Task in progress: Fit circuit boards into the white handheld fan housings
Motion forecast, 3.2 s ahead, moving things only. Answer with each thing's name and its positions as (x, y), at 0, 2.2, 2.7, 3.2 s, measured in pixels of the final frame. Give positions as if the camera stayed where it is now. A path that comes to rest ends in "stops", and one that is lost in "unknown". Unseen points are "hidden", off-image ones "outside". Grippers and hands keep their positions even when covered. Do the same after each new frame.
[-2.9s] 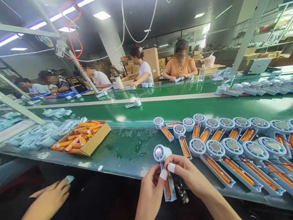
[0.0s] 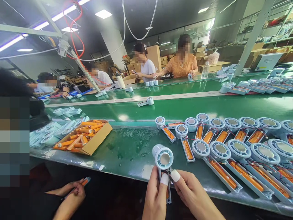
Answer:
white handheld fan housing with orange battery: (164, 170) hidden (162, 152) (165, 152)
black circuit board: (174, 183) hidden (161, 160) (165, 164)

